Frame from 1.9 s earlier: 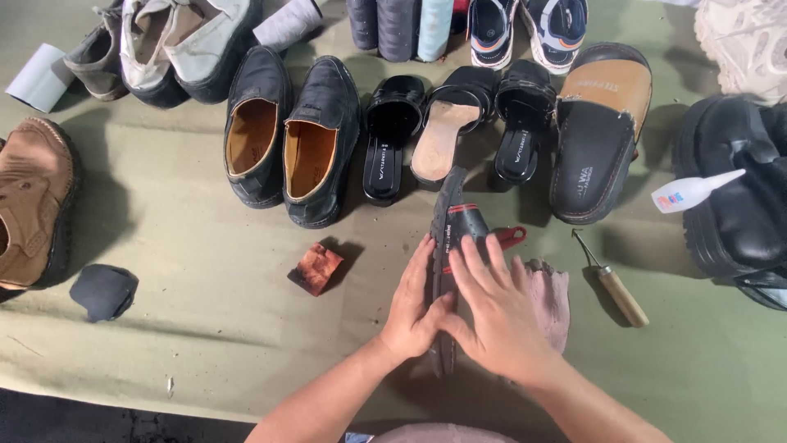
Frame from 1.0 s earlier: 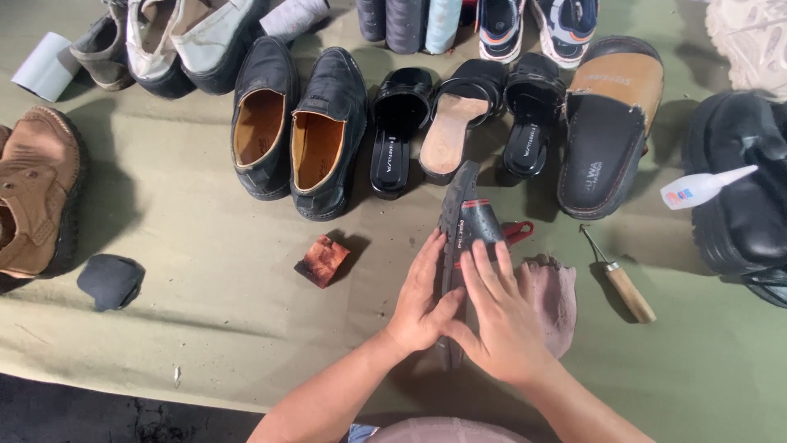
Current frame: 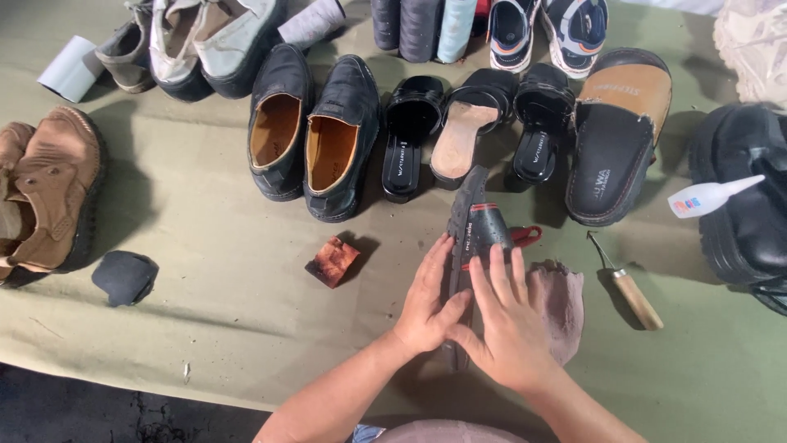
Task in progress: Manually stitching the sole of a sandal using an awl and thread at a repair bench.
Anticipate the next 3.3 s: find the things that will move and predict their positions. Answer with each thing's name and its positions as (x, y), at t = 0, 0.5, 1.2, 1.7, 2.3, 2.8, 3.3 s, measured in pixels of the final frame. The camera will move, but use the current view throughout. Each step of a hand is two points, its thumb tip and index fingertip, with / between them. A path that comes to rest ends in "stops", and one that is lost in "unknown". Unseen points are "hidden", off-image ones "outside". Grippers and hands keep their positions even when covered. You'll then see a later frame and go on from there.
small red-orange sandpaper piece: (333, 261) (333, 261) (333, 261) (333, 261) (449, 294) (510, 257) hidden
left hand: (464, 296)/(445, 242) (464, 293)/(449, 242) (464, 293)/(450, 242) (363, 271)/(339, 242) (430, 293)/(438, 288) (471, 299)/(450, 243) (474, 306)/(455, 238)
right hand: (444, 330)/(473, 263) (442, 324)/(472, 253) (471, 339)/(473, 295) (513, 336)/(513, 335) (485, 337)/(492, 300) (503, 239)/(506, 231) (490, 269)/(482, 256)

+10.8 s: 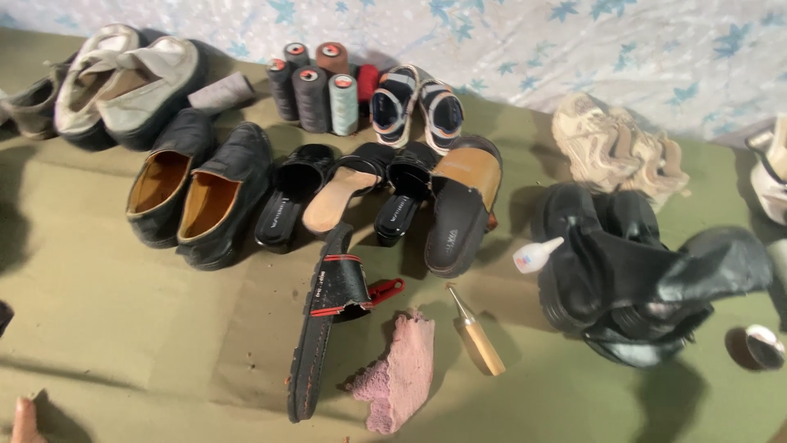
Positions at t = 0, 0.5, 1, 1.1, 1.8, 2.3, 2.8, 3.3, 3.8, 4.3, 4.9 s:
small red-orange sandpaper piece: hidden (508, 278) (384, 290) (364, 286) (329, 272) (322, 278) (325, 268) (318, 273) (315, 313) hidden hidden
right hand: (775, 324)/(776, 328) (547, 268)/(521, 264) (406, 274)/(383, 272) (373, 270)/(363, 261) (332, 283)/(326, 271) (329, 291)/(323, 277) (332, 279)/(327, 264) (323, 286)/(317, 269) (333, 316)/(321, 298) (323, 305)/(313, 298) (322, 285)/(312, 280)

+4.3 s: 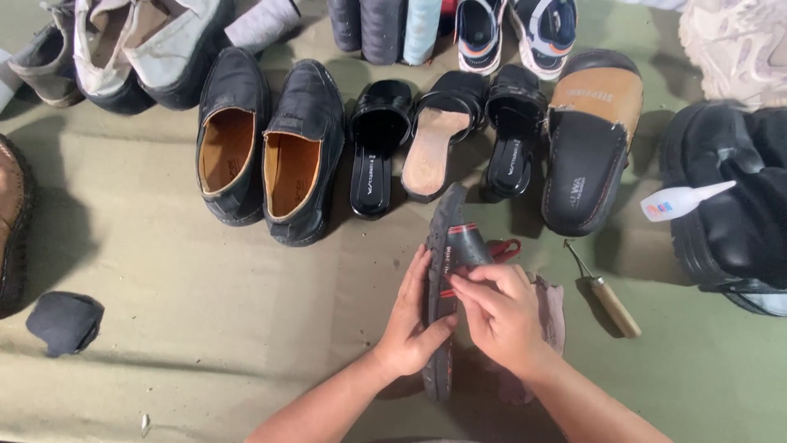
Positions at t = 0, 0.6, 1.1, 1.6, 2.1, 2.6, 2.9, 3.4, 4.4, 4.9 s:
small red-orange sandpaper piece: hidden hidden hidden (449, 291) (453, 263) (456, 237) (455, 246) (452, 261) (447, 287) (448, 241)
right hand: (462, 283)/(452, 277) (456, 260)/(445, 255) (458, 253)/(449, 253) (460, 294)/(454, 284) (461, 275)/(451, 252) (461, 257)/(459, 233) (460, 274)/(456, 256) (462, 268)/(459, 241) (460, 287)/(450, 276) (453, 249)/(444, 240)

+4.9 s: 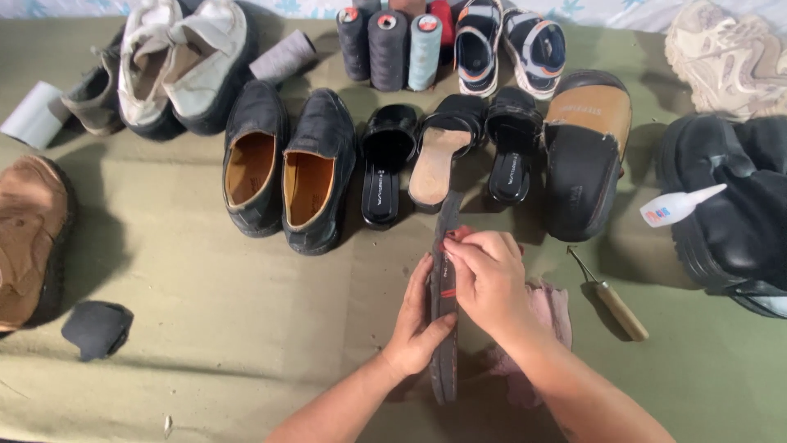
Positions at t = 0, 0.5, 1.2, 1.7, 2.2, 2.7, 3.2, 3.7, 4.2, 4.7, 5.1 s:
small red-orange sandpaper piece: (450, 241) (451, 245) (452, 250) (454, 239) (453, 276) (459, 249) (463, 279) (458, 296) (459, 287) (460, 279) (456, 300)
right hand: (455, 248)/(446, 240) (455, 296)/(447, 293) (458, 268)/(461, 248) (467, 240)/(461, 234) (469, 281)/(459, 273) (473, 245)/(465, 243) (481, 288)/(465, 278) (477, 286)/(461, 283) (477, 273)/(463, 262) (471, 296)/(460, 287) (469, 296)/(454, 292)

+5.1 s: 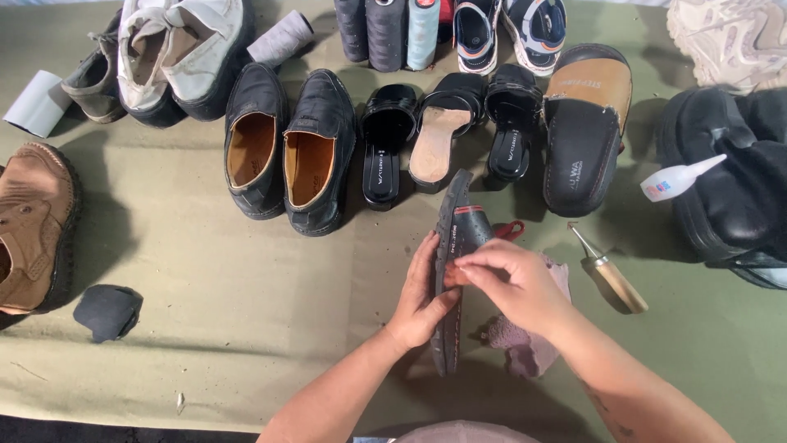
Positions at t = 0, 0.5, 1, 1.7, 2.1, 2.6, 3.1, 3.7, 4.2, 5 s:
black slide sandal with red-trimmed strap: (446, 269) (446, 268) (447, 268) (446, 268) (440, 267) (446, 269) (421, 261) (417, 260) (407, 251) (435, 262)
small red-orange sandpaper piece: (456, 273) (463, 275) (453, 254) (451, 219) (434, 242) (455, 195) (512, 259) (498, 267) (493, 268) hidden
left hand: (457, 296)/(438, 236) (458, 296)/(438, 235) (454, 294)/(437, 235) (450, 293)/(432, 232) (444, 291)/(428, 233) (450, 294)/(430, 235) (418, 276)/(400, 224) (390, 252)/(390, 230) (379, 254)/(391, 227) (411, 261)/(407, 240)
right hand: (469, 269)/(454, 266) (460, 293)/(457, 261) (457, 257)/(463, 254) (447, 219)/(457, 225) (441, 246)/(449, 244) (457, 201)/(466, 202) (513, 270)/(517, 269) (496, 275)/(504, 265) (496, 278)/(498, 273) (428, 307)/(413, 300)

